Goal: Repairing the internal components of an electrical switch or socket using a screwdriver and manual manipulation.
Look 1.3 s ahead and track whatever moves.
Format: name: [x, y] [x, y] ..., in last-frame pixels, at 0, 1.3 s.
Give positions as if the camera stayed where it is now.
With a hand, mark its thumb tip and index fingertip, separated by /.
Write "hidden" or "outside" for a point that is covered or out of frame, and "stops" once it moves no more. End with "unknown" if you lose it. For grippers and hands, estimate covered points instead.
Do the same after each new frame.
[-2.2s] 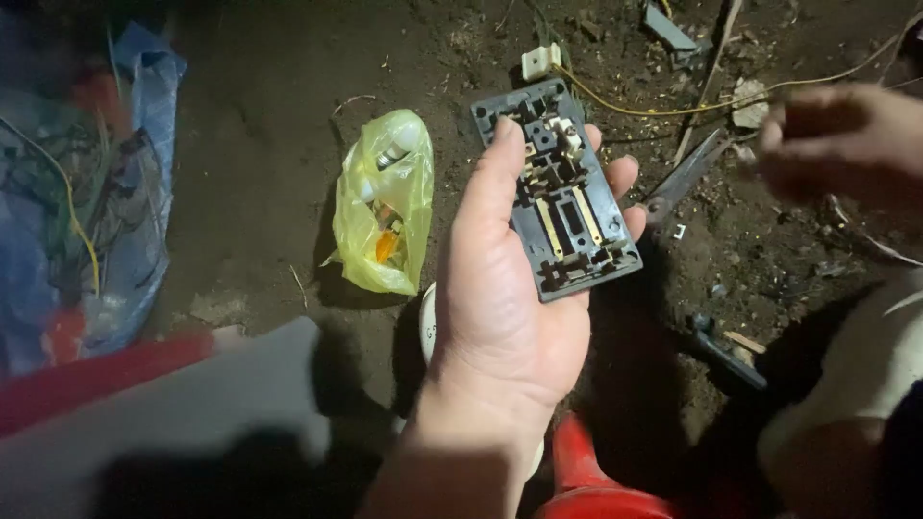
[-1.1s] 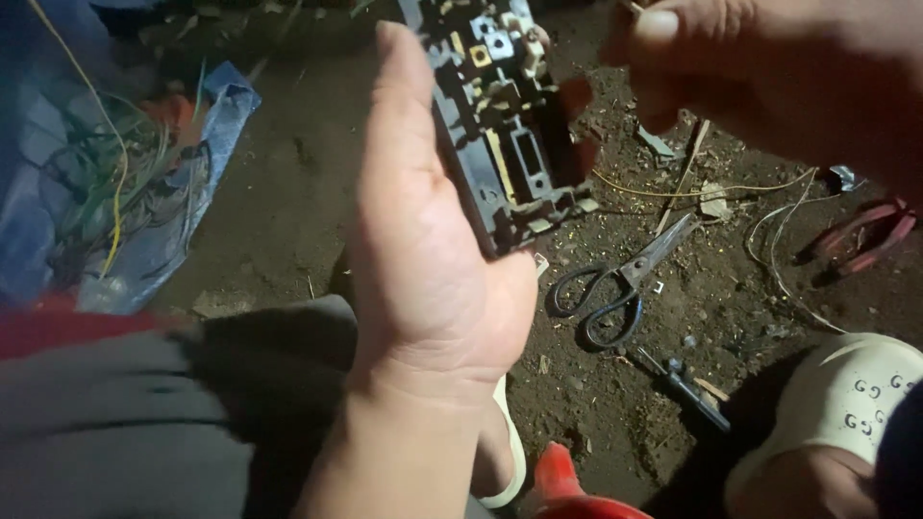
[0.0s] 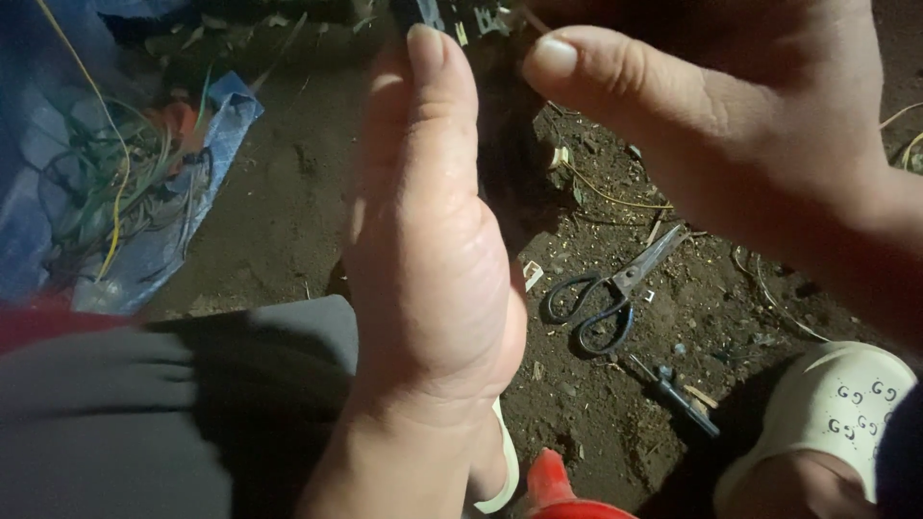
dark gray electrical switch base: [498, 101] [514, 113]
left hand: [417, 67]/[489, 4] [458, 74]/outside

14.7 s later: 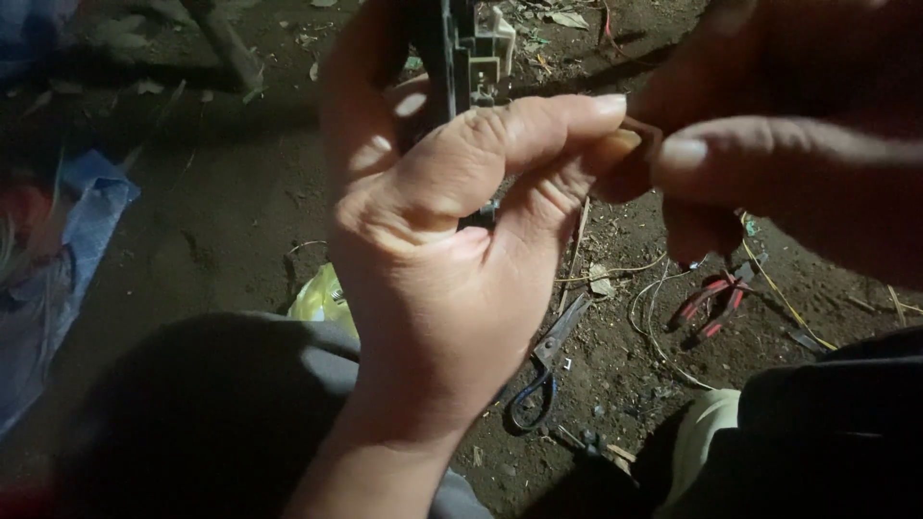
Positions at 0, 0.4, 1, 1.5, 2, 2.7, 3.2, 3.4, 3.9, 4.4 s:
dark gray electrical switch base: [464, 79] [458, 76] [453, 120] [464, 122] [528, 138] [558, 133] [554, 132] [554, 130] [557, 138] [564, 141]
small white plastic switch piece: [643, 134] [634, 102] [619, 77] [626, 68] [625, 32] [569, 39] [569, 58] [569, 59] [579, 79] [580, 77]
left hand: [622, 142]/[606, 116] [622, 133]/[581, 58] [286, 82]/[458, 4] [331, 79]/[455, 31] [497, 102]/outside [537, 121]/outside [553, 130]/outside [556, 131]/outside [577, 140]/outside [571, 147]/[490, 3]

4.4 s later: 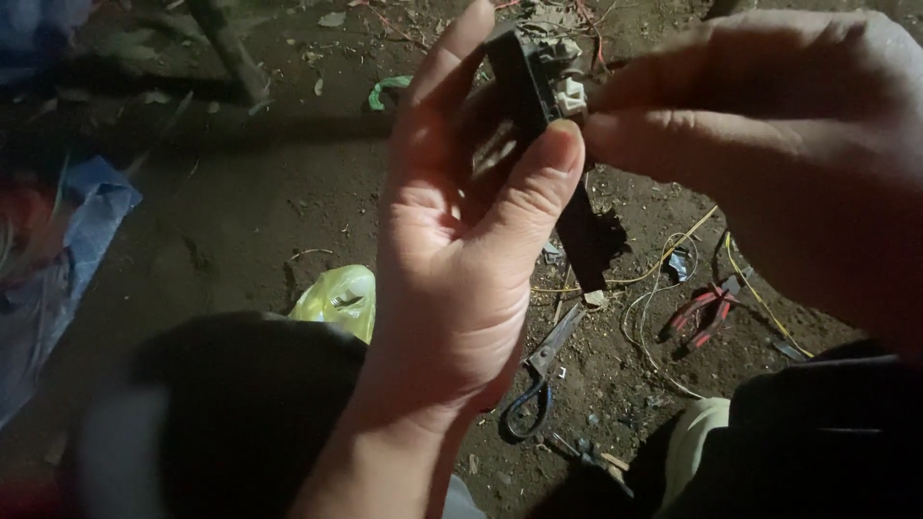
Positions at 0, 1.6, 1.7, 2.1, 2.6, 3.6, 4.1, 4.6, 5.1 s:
dark gray electrical switch base: [560, 156] [578, 174] [576, 173] [536, 178] [517, 225] [535, 247] [498, 218] [497, 194] [498, 190]
small white plastic switch piece: [571, 97] [577, 110] [572, 111] [533, 126] [508, 183] [534, 212] [491, 181] [480, 163] [487, 159]
black-handled screwdriver: [588, 456] [588, 456] [588, 456] [588, 456] [588, 456] hidden hidden [720, 107] [679, 164]
left hand: [567, 162]/[490, 27] [555, 173]/[503, 54] [552, 176]/[499, 55] [508, 157]/[497, 76] [474, 184]/[486, 169] [497, 206]/[522, 194] [445, 173]/[486, 150] [454, 155]/[492, 124] [476, 149]/[495, 131]
right hand: [623, 141]/[608, 105] [613, 123]/[634, 126] unknown

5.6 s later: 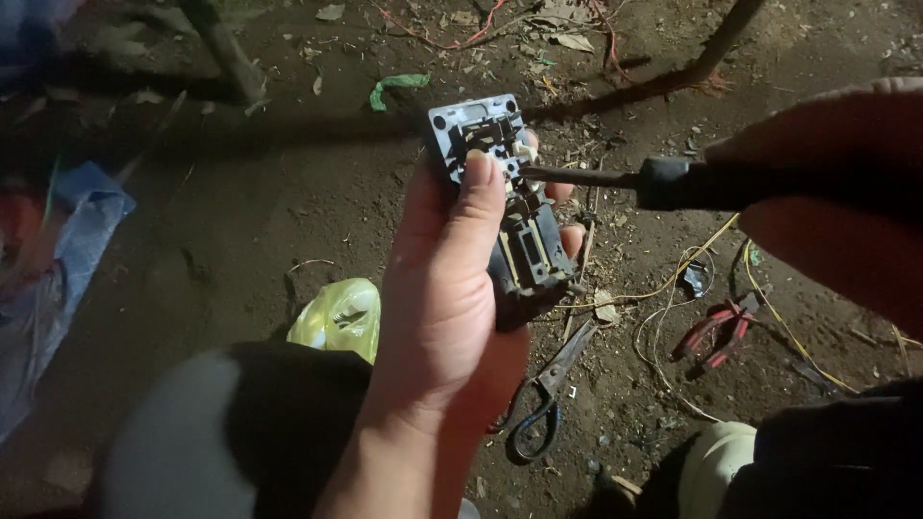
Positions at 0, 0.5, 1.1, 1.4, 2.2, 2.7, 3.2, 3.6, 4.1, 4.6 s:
dark gray electrical switch base: [508, 209] [512, 209] [517, 205] [519, 207] [522, 215] [522, 216] [515, 214] [528, 211] [523, 211] [523, 219]
small white plastic switch piece: [498, 169] [506, 168] hidden hidden hidden [547, 190] [540, 180] [557, 187] [553, 191] hidden
black-handled screwdriver: [685, 183] [678, 186] [687, 192] [690, 207] [690, 207] [694, 219] [682, 226] [687, 221] [685, 220] [679, 229]
left hand: [482, 170]/[518, 149] [492, 176]/[517, 155] [503, 183]/[518, 167] [514, 189]/[521, 147] [533, 202]/[530, 149] [543, 205]/[545, 164] [539, 198]/[540, 163] [554, 201]/[559, 161] [554, 207]/[557, 168] [550, 214]/[559, 199]
right hand: [757, 208]/[716, 161] [725, 206]/[698, 185] [740, 202]/[701, 189] [713, 266]/[712, 178] [708, 248]/[709, 207] [706, 262]/[710, 211] [703, 286]/[703, 227] [721, 226]/[702, 223] [711, 255]/[685, 220] [698, 264]/[692, 234]

